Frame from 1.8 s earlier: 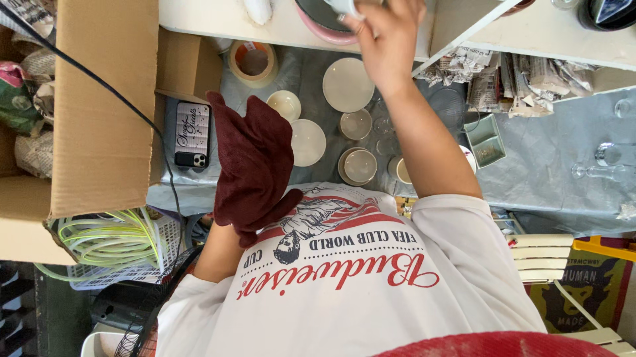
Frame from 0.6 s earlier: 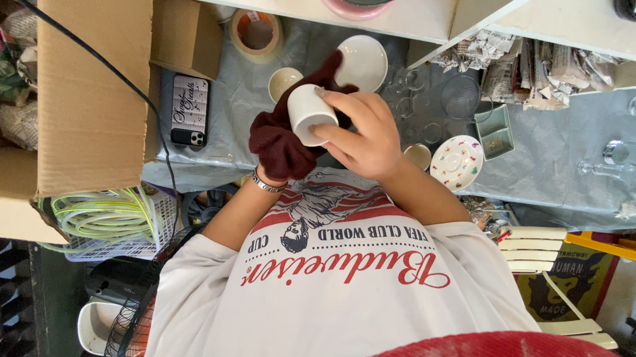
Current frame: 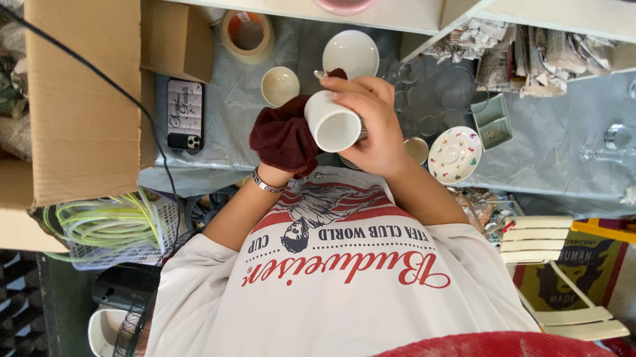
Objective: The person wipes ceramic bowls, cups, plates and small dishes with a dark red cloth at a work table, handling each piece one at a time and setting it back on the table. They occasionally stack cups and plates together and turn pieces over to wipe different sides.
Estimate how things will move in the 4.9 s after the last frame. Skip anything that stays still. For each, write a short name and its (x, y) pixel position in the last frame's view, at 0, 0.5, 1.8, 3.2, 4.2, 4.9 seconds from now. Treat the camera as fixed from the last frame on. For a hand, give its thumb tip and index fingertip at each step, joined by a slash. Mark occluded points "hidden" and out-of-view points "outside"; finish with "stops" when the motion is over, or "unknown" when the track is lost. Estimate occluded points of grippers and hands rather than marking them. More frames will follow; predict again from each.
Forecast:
dark red cloth: (283, 137) (296, 125) (277, 157) (275, 149) (283, 113) (280, 128)
small white cup: (333, 122) (370, 139) (272, 133) (283, 130) (322, 117) (322, 137)
left hand: (321, 129)/(320, 107) (313, 121)/(319, 80) (285, 143)/(291, 102) (298, 129)/(309, 94) (299, 104)/(305, 83) (308, 140)/(309, 113)
right hand: (328, 133)/(333, 96) (354, 147)/(370, 110) (360, 18)/outside unknown

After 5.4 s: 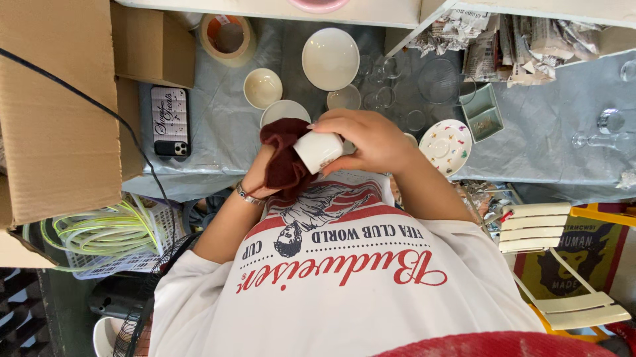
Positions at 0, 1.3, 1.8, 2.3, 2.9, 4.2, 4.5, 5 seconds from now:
dark red cloth: (284, 159) (236, 149) (238, 148) (254, 147) (251, 138) (280, 135) (277, 135) (261, 152)
small white cup: (320, 150) (346, 103) stops
white cup with blue leaf pattern: hidden hidden hidden outside (328, 58) (318, 114) (316, 112) (294, 134)
left hand: (299, 146)/(307, 129) (234, 170)/(222, 94) (235, 108)/(241, 87) (275, 137)/(275, 100) (261, 132)/(261, 79) (303, 117)/(302, 72) (305, 126)/(304, 82) (339, 135)/(334, 87)
right hand: (328, 174)/(317, 128) (353, 109)/(360, 90) (378, 78)/(389, 76) outside (345, 92)/(336, 82) (333, 140)/(323, 134) (330, 147)/(326, 136) (327, 161)/(340, 128)

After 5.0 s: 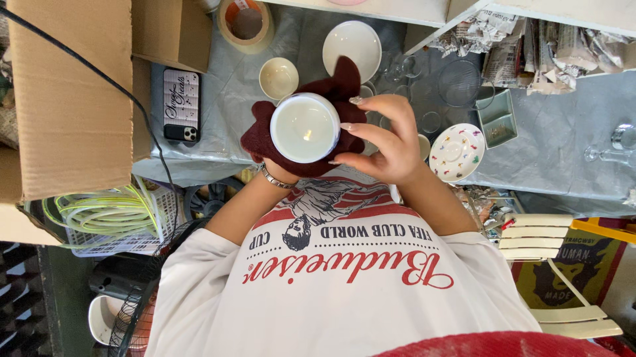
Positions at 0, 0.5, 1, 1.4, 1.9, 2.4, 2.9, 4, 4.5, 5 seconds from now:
dark red cloth: (270, 144) (282, 131) (297, 126) (302, 132) (299, 120) (298, 122) (306, 138) (294, 139) (280, 147) (283, 148)
white cup with blue leaf pattern: (305, 128) (314, 109) (348, 105) (352, 130) (360, 131) (345, 118) (358, 126) (500, 156) (595, 37) (632, 59)
left hand: (351, 133)/(349, 84) (320, 113)/(335, 84) (350, 153)/(342, 101) (355, 158)/(345, 91) (339, 134)/(335, 95) (328, 156)/(326, 137) (329, 163)/(333, 151) (326, 154)/(328, 120) (294, 139)/(306, 134) (273, 123)/(303, 135)
right hand: (335, 158)/(352, 126) (331, 158)/(351, 115) (384, 123)/(363, 97) (389, 121)/(356, 113) (346, 195)/(368, 145) (319, 157)/(333, 130) (340, 147)/(346, 143) (378, 166)/(387, 150) (541, 64)/(549, 43) (531, 77)/(547, 64)

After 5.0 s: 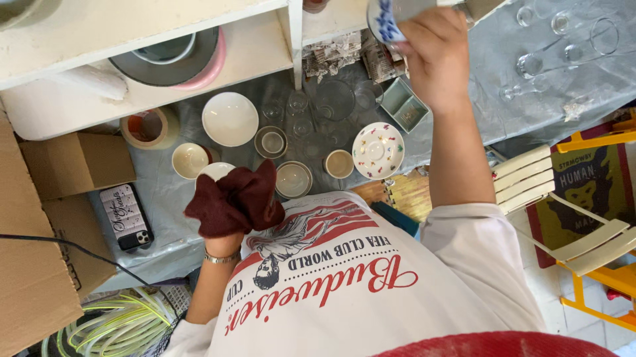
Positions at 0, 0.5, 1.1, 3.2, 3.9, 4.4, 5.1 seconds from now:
dark red cloth: (237, 200) (222, 221) (210, 222) (224, 207) (201, 203) (196, 197) (215, 182)
white cup with blue leaf pattern: (394, 20) (361, 5) hidden outside stops
pale blue floral bowl: (164, 48) (164, 48) (164, 48) (164, 48) (183, 11) (196, 22) (240, 143)
left hand: (216, 184)/(251, 181) (233, 206)/(224, 195) (227, 203)/(206, 190) (253, 204)/(243, 177) (132, 227)/(201, 154) (132, 202)/(183, 144) (187, 190)/(212, 147)
right hand: (397, 49)/(400, 34) (384, 10)/outside (288, 130)/(266, 79) outside (205, 29)/(194, 4) (250, 52)/(227, 45) (274, 146)/(262, 155)

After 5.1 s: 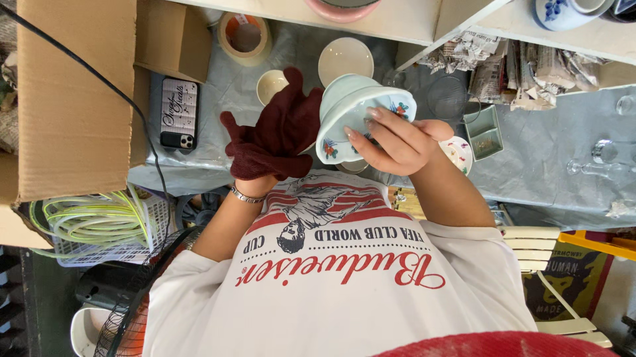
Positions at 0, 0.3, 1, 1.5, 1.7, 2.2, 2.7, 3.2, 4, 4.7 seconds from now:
dark red cloth: (275, 134) (275, 138) (303, 166) (291, 135) (281, 118) (342, 132) (311, 132) (310, 131) (293, 134) (307, 147)
pale blue floral bowl: (362, 119) (352, 118) (337, 135) (331, 123) (330, 125) (355, 108) (343, 130) (320, 95) (320, 121) (341, 151)
left hand: (251, 130)/(285, 100) (271, 131)/(297, 101) (325, 154)/(329, 121) (309, 132)/(309, 111) (300, 128)/(288, 107) (351, 153)/(352, 121) (324, 122)/(318, 97) (321, 138)/(318, 119) (285, 133)/(283, 117) (298, 144)/(303, 119)
right hand: (363, 131)/(349, 134) (345, 134)/(342, 140) (363, 101)/(343, 95) (363, 105)/(348, 101) (364, 107)/(346, 110) (376, 103)/(363, 109) (359, 111)/(360, 124) (415, 106)/(395, 118) (328, 158)/(337, 121) (342, 168)/(337, 165)

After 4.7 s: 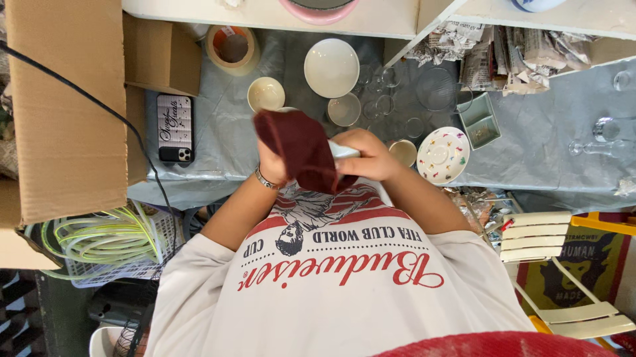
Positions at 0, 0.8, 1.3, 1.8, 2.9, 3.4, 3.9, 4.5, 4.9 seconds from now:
dark red cloth: (303, 149) (273, 114) (319, 162) (291, 127) (263, 166) (247, 161) stops
pale blue floral bowl: (338, 150) (311, 127) (339, 121) (338, 121) (580, 48) (506, 112) (486, 127) (518, 154) (513, 155)
left hand: (294, 146)/(297, 121) (280, 127)/(280, 104) (328, 161)/(324, 145) (322, 139)/(311, 107) (317, 194)/(311, 155) (289, 189)/(284, 171) (294, 183)/(290, 169) stops
right hand: (339, 167)/(335, 164) (333, 160)/(314, 152) (349, 158)/(331, 135) (336, 160)/(331, 152) (566, 74)/(591, 54) (495, 135)/(495, 131) (475, 145)/(469, 133) (491, 153)/(513, 142) (448, 133)/(481, 121)

